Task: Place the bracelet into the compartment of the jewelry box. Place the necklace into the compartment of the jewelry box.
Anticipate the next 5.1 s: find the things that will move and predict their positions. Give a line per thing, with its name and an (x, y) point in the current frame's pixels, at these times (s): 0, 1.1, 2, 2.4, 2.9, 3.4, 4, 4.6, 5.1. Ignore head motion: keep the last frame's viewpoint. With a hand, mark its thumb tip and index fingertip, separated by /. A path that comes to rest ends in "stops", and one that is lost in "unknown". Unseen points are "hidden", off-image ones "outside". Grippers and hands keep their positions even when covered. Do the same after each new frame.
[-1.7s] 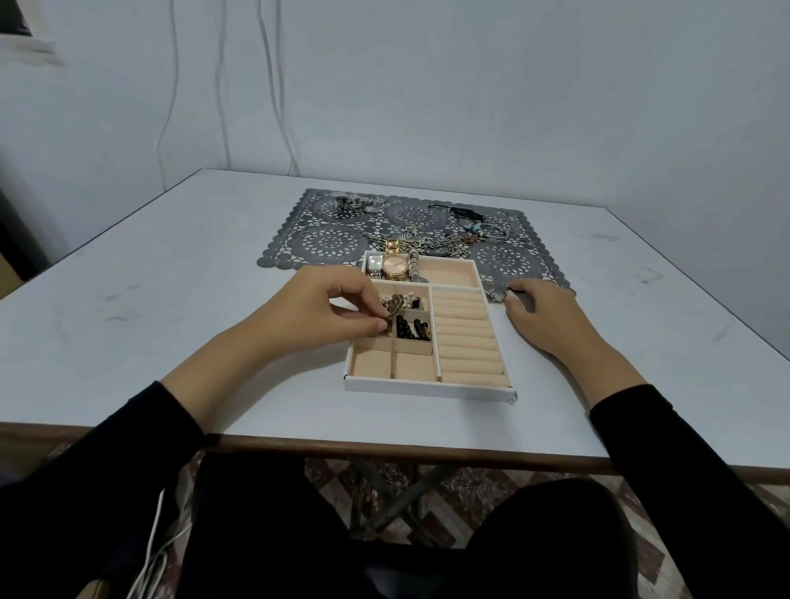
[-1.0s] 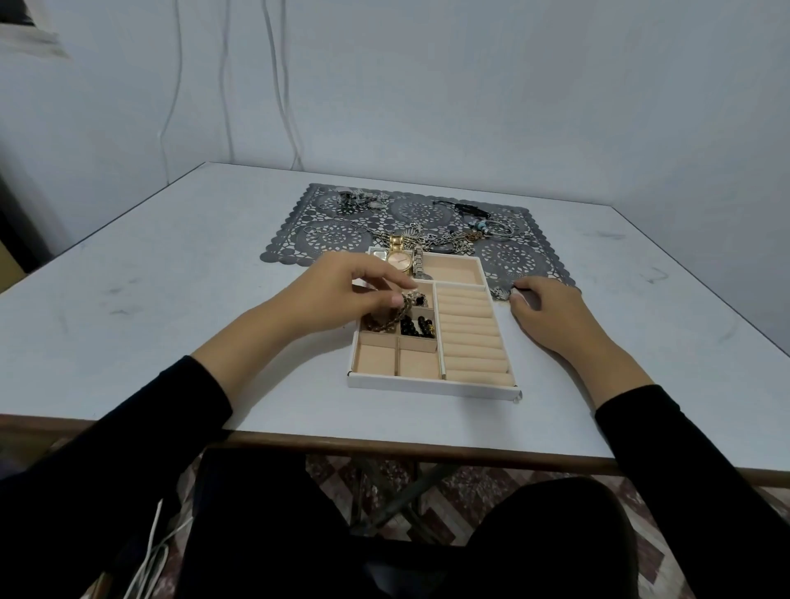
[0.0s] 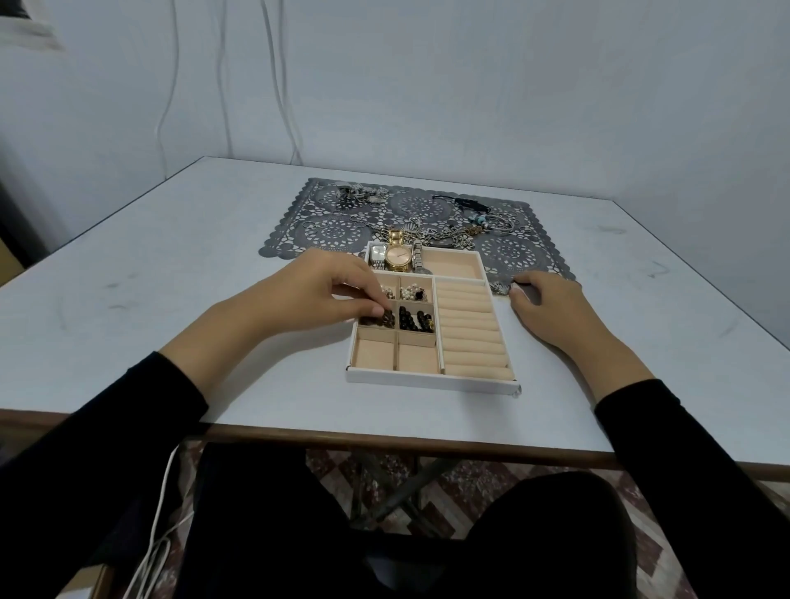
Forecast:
silver chain with black bar: hidden hidden (433, 249) (433, 249) (433, 249) (433, 249) (446, 249) (438, 237) (434, 203)
gold chain: hidden hidden (472, 232) (472, 232) (472, 232) (472, 232) (472, 232) (466, 233) (471, 215)
left hand: (380, 310)/(392, 302) (379, 251)/(384, 246) (390, 222)/(398, 213) (399, 216)/(408, 208) (421, 217)/(430, 213) (432, 224)/(443, 219) (448, 247)/(454, 241) (444, 223)/(445, 226) (434, 184)/(438, 184)
right hand: (515, 287)/(513, 278) (517, 273)/(514, 272) (483, 225)/(480, 214) (495, 216)/(481, 209) (491, 222)/(484, 217) (488, 221)/(483, 219) (486, 222)/(480, 216) (474, 229)/(472, 231) (477, 194)/(475, 196)

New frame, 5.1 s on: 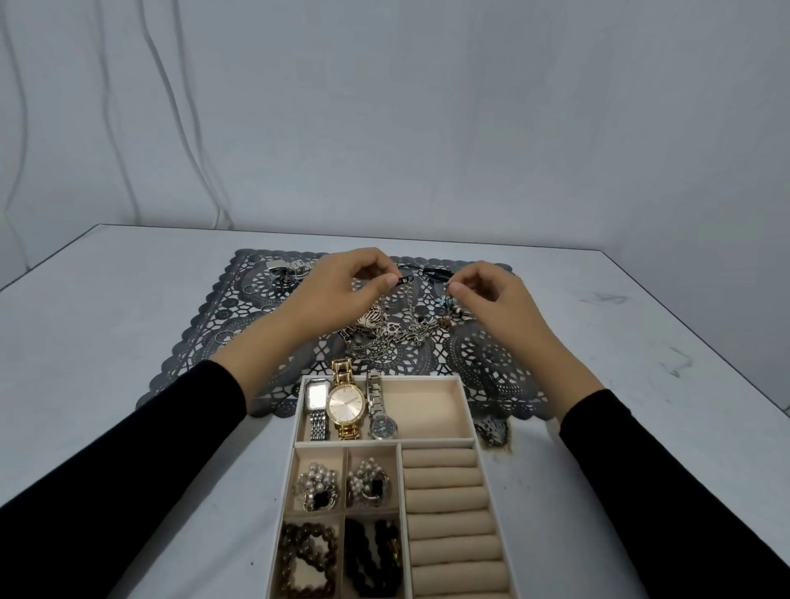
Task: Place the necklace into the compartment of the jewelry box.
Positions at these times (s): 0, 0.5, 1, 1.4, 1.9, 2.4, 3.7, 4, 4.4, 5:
silver chain with black bar: (395, 296) (382, 256) (344, 241) (315, 269) (276, 401) (254, 458) (267, 409) (272, 417) (285, 423) (295, 467)
gold chain: (446, 311) (438, 279) (424, 282) (413, 349) outside outside outside outside stops
left hand: (394, 278)/(399, 279) (375, 230)/(380, 232) (328, 199)/(337, 204) (282, 213)/(300, 219) (216, 363)/(234, 382) (187, 458)/(202, 472) (198, 387)/(213, 399) (209, 389)/(226, 409) (221, 404)/(243, 418) (245, 446)/(264, 468)
right hand: (452, 286)/(450, 289) (447, 241)/(443, 240) (443, 203)/(433, 203) (449, 216)/(434, 208) (458, 428)/(434, 407) (415, 588)/(389, 570) outside outside outside (516, 450)/(512, 409)

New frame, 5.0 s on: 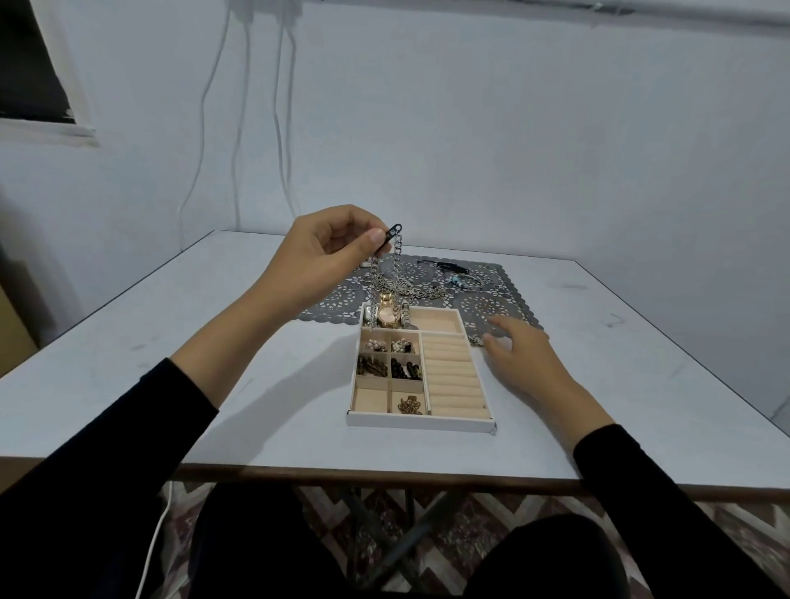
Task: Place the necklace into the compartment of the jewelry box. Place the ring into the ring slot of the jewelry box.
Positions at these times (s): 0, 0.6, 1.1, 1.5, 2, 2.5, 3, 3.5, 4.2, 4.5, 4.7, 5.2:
silver chain with black bar: (386, 268) (384, 319) (376, 357) (378, 386) (372, 397) stops
left hand: (381, 236)/(388, 239) (381, 280)/(387, 284) (368, 328)/(372, 332) (376, 362)/(384, 364) (375, 380)/(387, 391) (374, 389)/(389, 394) (378, 394)/(389, 393) (367, 327)/(374, 321) (354, 291)/(353, 278) (359, 286)/(361, 277) stops
right hand: (487, 333)/(487, 319) (488, 346)/(486, 343) (488, 346)/(485, 339) (486, 345)/(484, 338) (488, 346)/(485, 338) (486, 347)/(486, 332) (486, 345)/(483, 339) (488, 341)/(485, 333) (465, 299)/(466, 286) (473, 290)/(470, 285) (483, 290)/(478, 287) (481, 290)/(475, 284)

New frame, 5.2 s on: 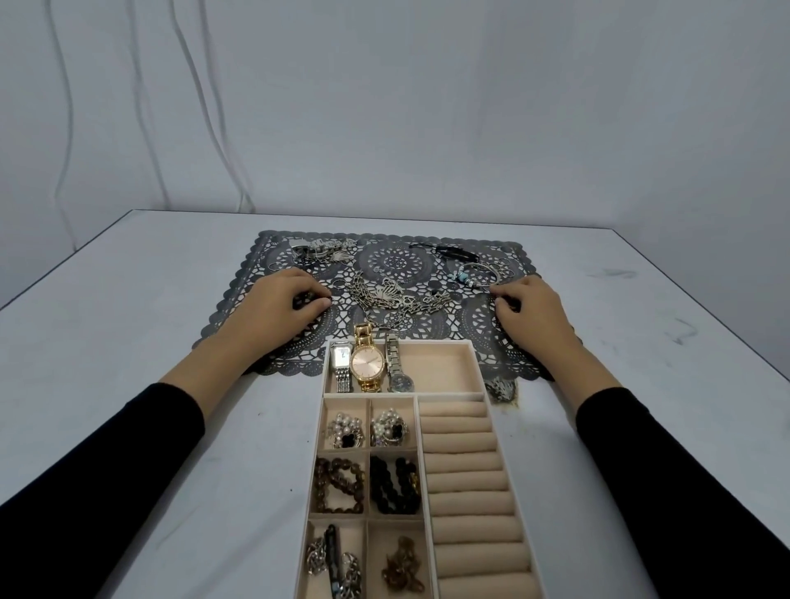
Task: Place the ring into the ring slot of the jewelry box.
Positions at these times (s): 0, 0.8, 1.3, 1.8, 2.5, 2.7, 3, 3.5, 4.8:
thin metal ring: hidden hidden (487, 294) (488, 288) (472, 363) (465, 388) (465, 404) (469, 412) (469, 414)
thin metal ring: hidden hidden (340, 297) (333, 275) (407, 304) (415, 305) (423, 310) (425, 314) (434, 357)
left hand: (328, 299)/(329, 293) (332, 300)/(335, 293) (332, 305)/(336, 294) (325, 284)/(324, 275) (400, 326)/(398, 313) (407, 327)/(405, 314) (413, 332)/(413, 319) (418, 337)/(418, 324) (433, 372)/(433, 359)
right hand: (500, 294)/(491, 283) (493, 294)/(490, 291) (493, 300)/(490, 292) (499, 295)/(498, 282) (487, 367)/(480, 353) (478, 388)/(468, 379) (474, 402)/(466, 395) (483, 414)/(467, 411) (502, 338)/(498, 335)

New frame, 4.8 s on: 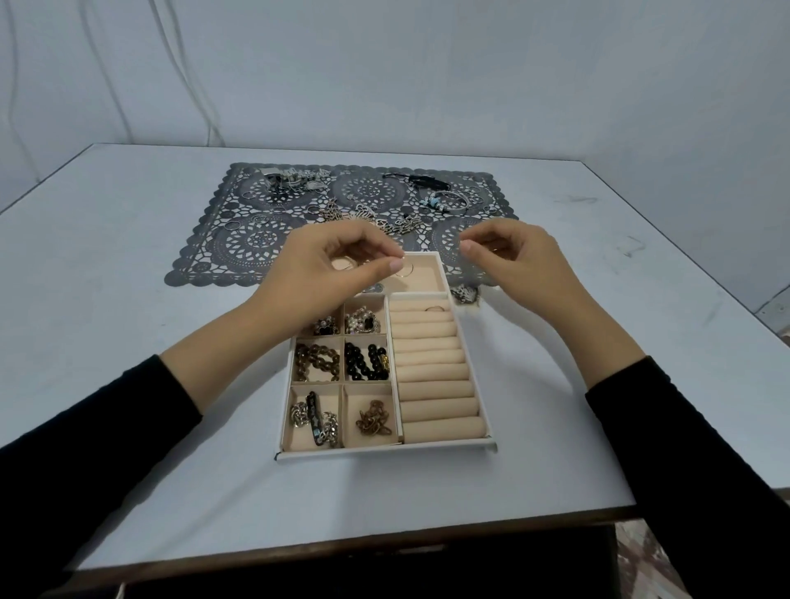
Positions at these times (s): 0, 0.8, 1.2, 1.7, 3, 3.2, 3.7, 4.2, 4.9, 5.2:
thin metal ring: (405, 268) (409, 307) stops
thin metal ring: hidden hidden hidden hidden hidden hidden (473, 212) (470, 213) (461, 200) (453, 234)
thin metal ring: hidden hidden hidden hidden hidden hidden (321, 209) (322, 207) (320, 189) (353, 216)
left hand: (399, 265)/(399, 254) (409, 303)/(414, 298) (410, 303)/(414, 294) (412, 301)/(413, 290) (308, 209)/(312, 204) (308, 203)/(313, 198) (315, 208)/(316, 204) (316, 210)/(318, 201) (314, 192)/(310, 181) (343, 218)/(339, 208)
right hand: (465, 243)/(461, 240) (471, 262)/(474, 257) (469, 260)/(471, 245) (470, 260)/(472, 248) (491, 210)/(483, 201) (487, 210)/(484, 203) (478, 211)/(478, 212) (479, 214)/(477, 205) (469, 207)/(470, 195) (461, 242)/(462, 228)

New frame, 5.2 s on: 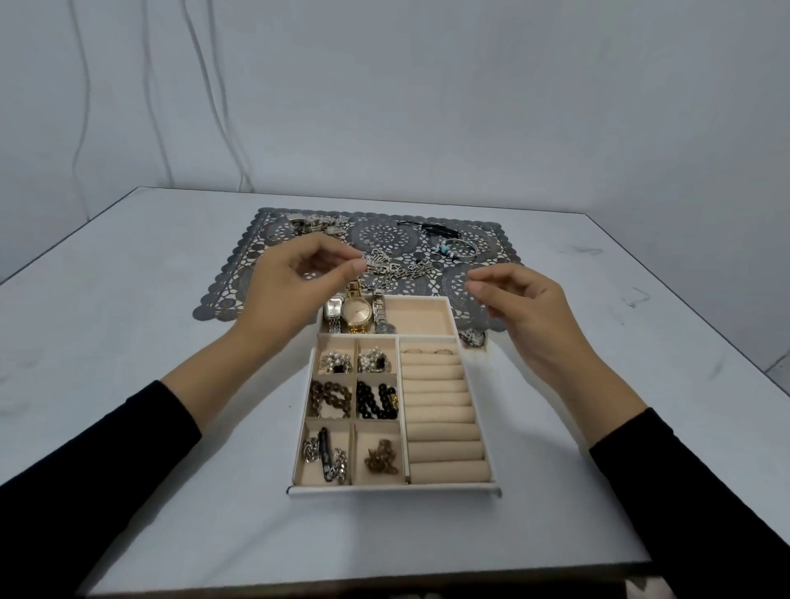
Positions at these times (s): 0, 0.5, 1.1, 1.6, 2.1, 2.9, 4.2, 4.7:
thin metal ring: (462, 283) (446, 352) (446, 361) stops
thin metal ring: (370, 263) (398, 297) (401, 301) (403, 305) (415, 329) (419, 360) (418, 358) (416, 364)
left hand: (361, 265)/(359, 256) (391, 301)/(389, 292) (396, 302)/(394, 296) (400, 307)/(396, 299) (412, 332)/(410, 322) (420, 361)/(424, 353) (422, 354)/(421, 347) (314, 243)/(319, 244)
right hand: (470, 290)/(470, 277) (454, 349)/(449, 342) (453, 354)/(445, 348) (445, 361)/(442, 353) (486, 301)/(476, 297) (481, 318)/(484, 303) (483, 316)/(486, 297) (487, 288)/(487, 283)

